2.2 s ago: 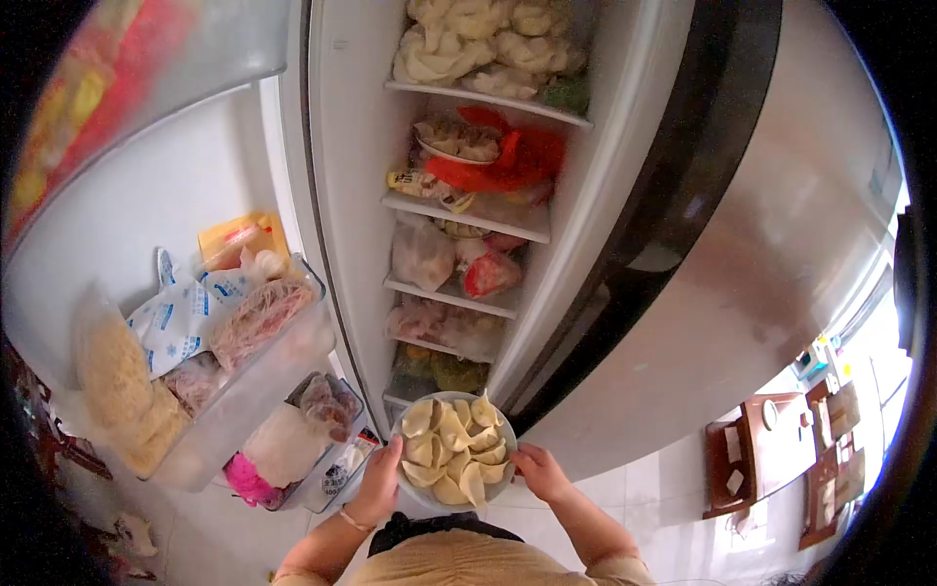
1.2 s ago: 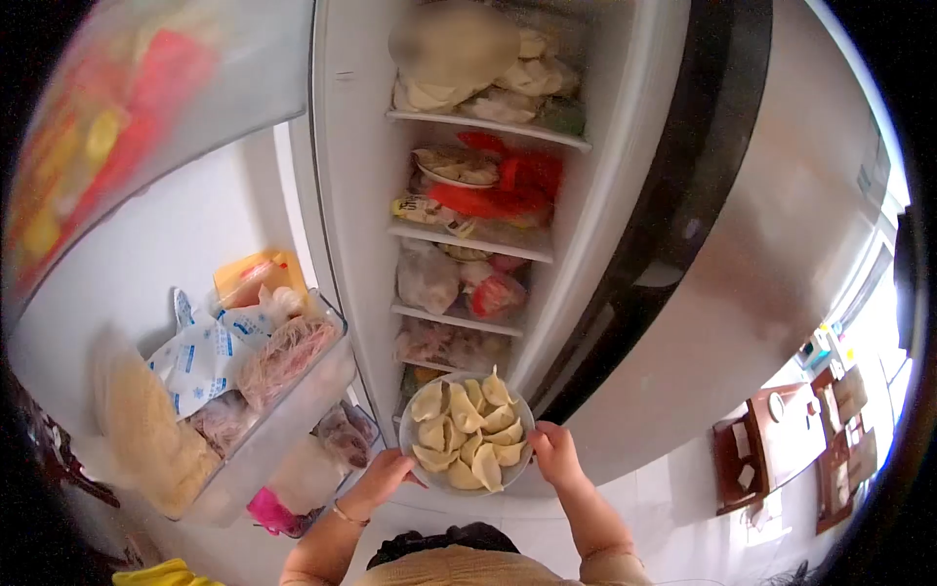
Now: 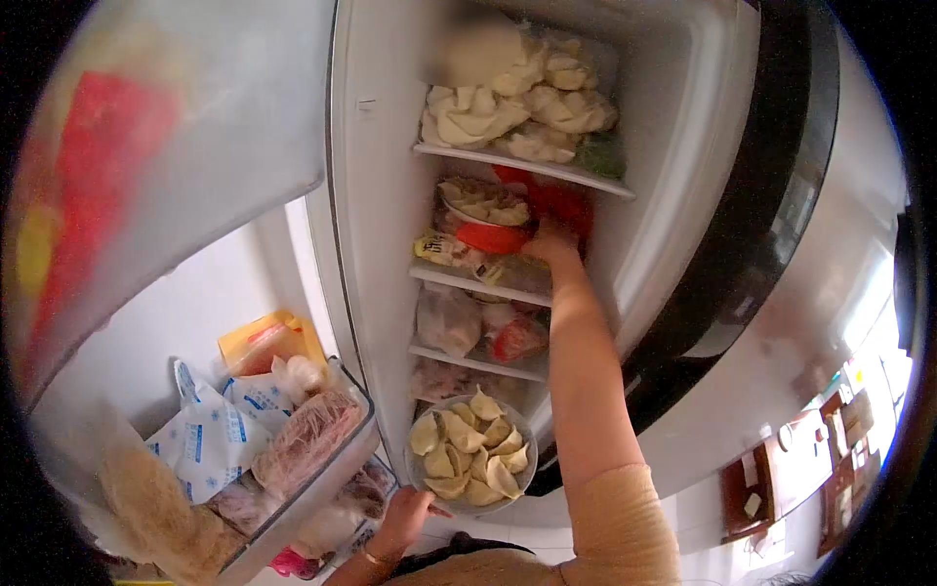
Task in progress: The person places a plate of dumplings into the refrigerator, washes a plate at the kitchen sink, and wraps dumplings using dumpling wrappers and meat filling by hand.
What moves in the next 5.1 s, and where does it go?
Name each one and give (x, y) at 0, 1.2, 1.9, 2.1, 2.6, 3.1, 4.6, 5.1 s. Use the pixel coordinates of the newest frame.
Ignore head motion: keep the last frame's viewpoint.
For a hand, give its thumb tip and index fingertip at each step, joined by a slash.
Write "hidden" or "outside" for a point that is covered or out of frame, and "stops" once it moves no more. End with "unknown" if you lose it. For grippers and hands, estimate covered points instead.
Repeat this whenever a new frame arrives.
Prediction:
plate of raw dumplings: (470, 453) (476, 447) (473, 410) (478, 407) (482, 457) (475, 482) hidden hidden
red plastic bag: (539, 214) (528, 242) (551, 247) stops
left hand: (434, 493)/(443, 488) (443, 497)/(443, 497) (440, 458)/(458, 460) (438, 453)/(459, 454) (452, 489)/(468, 493) (455, 509)/(464, 515) (441, 349)/(448, 349) (441, 328)/(446, 329)
right hand: (513, 253)/(543, 212) (539, 198)/(552, 194) (544, 242)/(547, 233) (577, 402)/(563, 391) (544, 528)/(533, 520) (538, 537)/(527, 531) (572, 529)/(563, 526) (570, 529)/(561, 526)

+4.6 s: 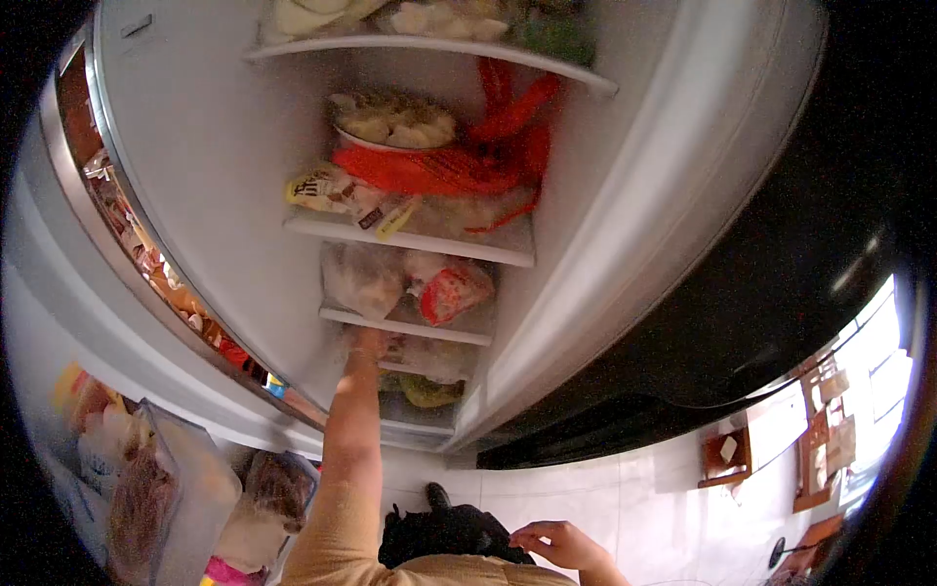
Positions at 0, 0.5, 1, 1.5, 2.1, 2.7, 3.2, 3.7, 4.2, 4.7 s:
freezer door with shelves: (103, 439) (103, 439) (103, 439) (103, 439) (103, 439) (103, 439) (79, 310) (61, 332) (106, 454) (290, 294)
left hand: (368, 302)/(378, 301) (366, 277)/(374, 276) (365, 277)/(371, 275) (379, 301)/(381, 295) (379, 531)/(372, 524) unknown
right hand: (522, 544)/(512, 538) (520, 543)/(510, 537) (520, 544)/(511, 537) (521, 544)/(511, 537) (486, 552)/(478, 548) outside outside outside unknown

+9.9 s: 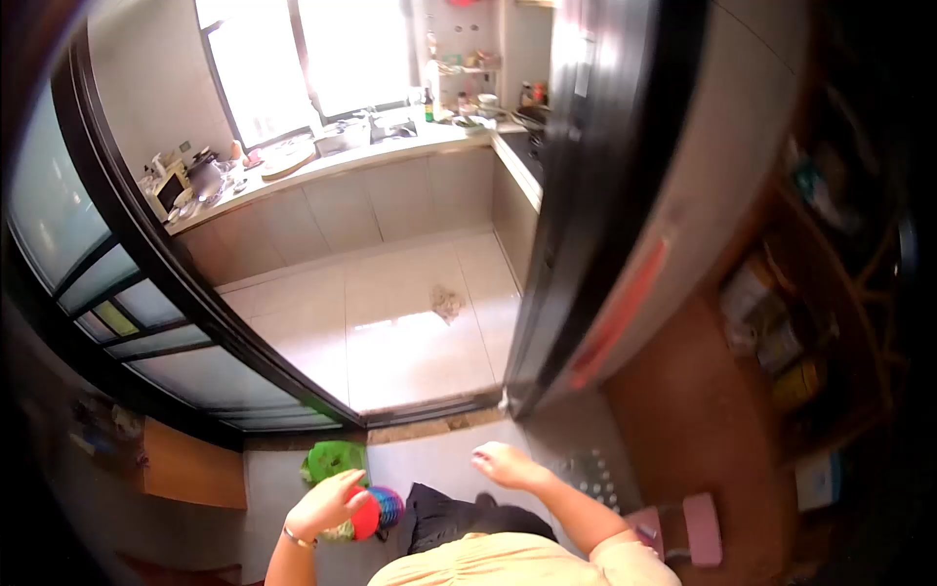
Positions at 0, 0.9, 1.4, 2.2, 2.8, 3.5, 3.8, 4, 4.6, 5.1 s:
brown cabinet door: (271, 227) (271, 227) (271, 227) (247, 249) (251, 263) (241, 265) (246, 264) (248, 266) (253, 273) (256, 280)
left hand: (367, 498)/(360, 472) (297, 210)/(298, 209) (237, 214)/(240, 215) (228, 217)/(234, 213) (217, 234)/(218, 242) (197, 242)/(191, 243) stops
right hand: (475, 462)/(476, 453) (367, 203)/(371, 201) (280, 200)/(281, 201) (252, 204)/(255, 206) (236, 219)/(238, 220) (253, 218)/(255, 220) (249, 208)/(248, 210) stops

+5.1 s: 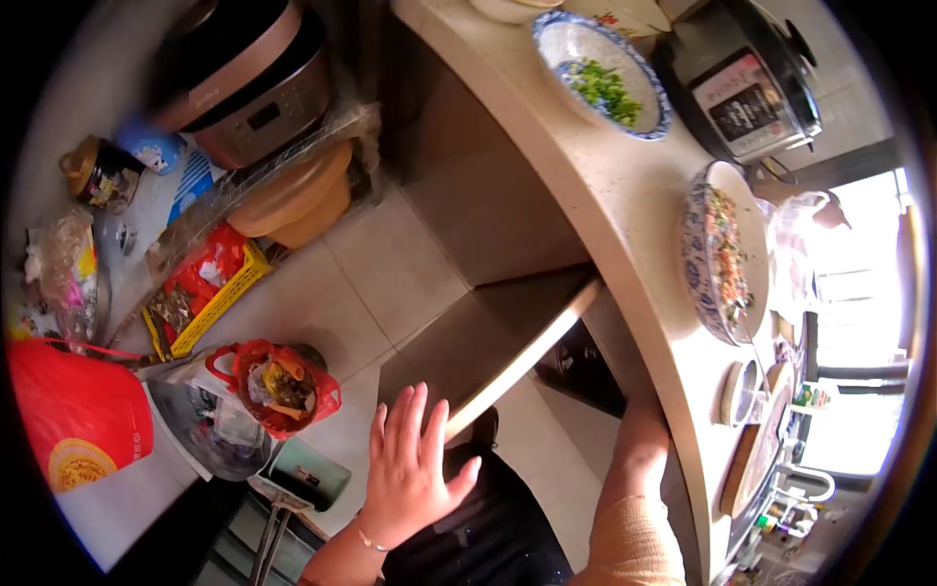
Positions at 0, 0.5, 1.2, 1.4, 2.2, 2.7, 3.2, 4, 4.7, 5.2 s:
brown cabinet door: (476, 349) (453, 305) (453, 305) hidden hidden hidden hidden hidden hidden hidden
empty white plate: hidden (587, 436) (724, 559) (740, 554) (760, 489) (772, 505) (767, 493) (759, 499) (783, 495) (787, 495)
left hand: (472, 461)/(439, 405) (478, 467)/(459, 421) (726, 561)/(708, 568) (757, 562)/(741, 560) (781, 486)/(776, 480) (786, 499)/(779, 502) (788, 491)/(779, 491) (776, 497)/(765, 496) (794, 504)/(796, 497) (795, 505)/(796, 501)
right hand: (665, 377)/(659, 367) (607, 483)/(601, 481) outside (736, 581)/(732, 583) (753, 545)/(750, 545) (769, 496)/(769, 497) (768, 492)/(768, 493) (771, 503)/(769, 502) (748, 535)/(751, 531) (751, 534)/(748, 532)

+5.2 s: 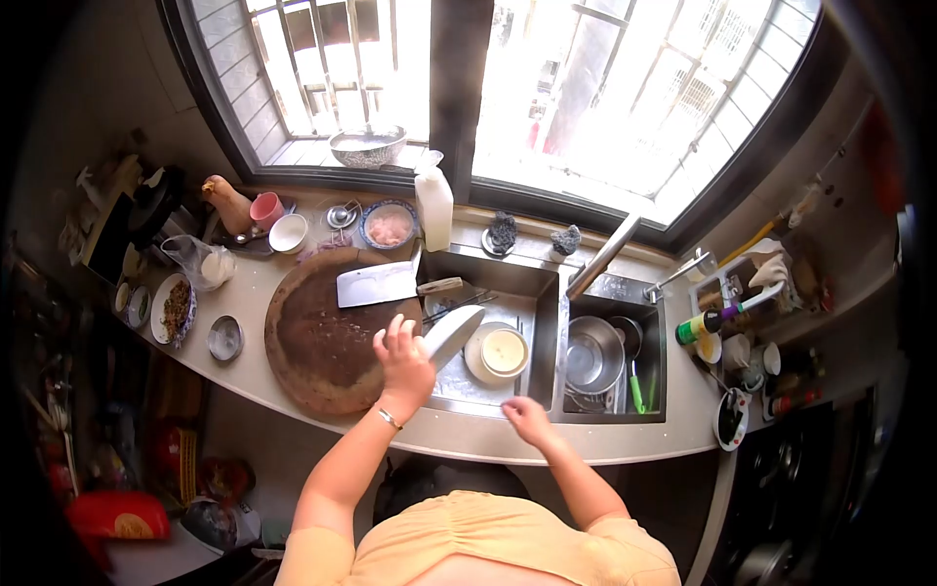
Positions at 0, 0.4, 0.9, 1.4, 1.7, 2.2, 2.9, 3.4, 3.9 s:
empty white plate: (449, 337) (426, 362) (479, 353) (443, 314) (265, 301) (255, 293) (264, 289) stops
left hand: (424, 349)/(419, 343) (387, 366)/(388, 370) (260, 451)/(261, 438) (198, 463)/(202, 459) (163, 414)/(167, 408) (132, 369)/(135, 365) (125, 312)/(129, 309) (129, 323)/(134, 321) (130, 322)/(134, 319)
right hand: (503, 408)/(505, 406) (455, 400)/(445, 413) (502, 378)/(509, 387) (469, 347)/(467, 358) (278, 322)/(277, 330) (260, 312)/(260, 321) (213, 287)/(218, 289) (217, 258)/(223, 260) (218, 261)/(221, 262)

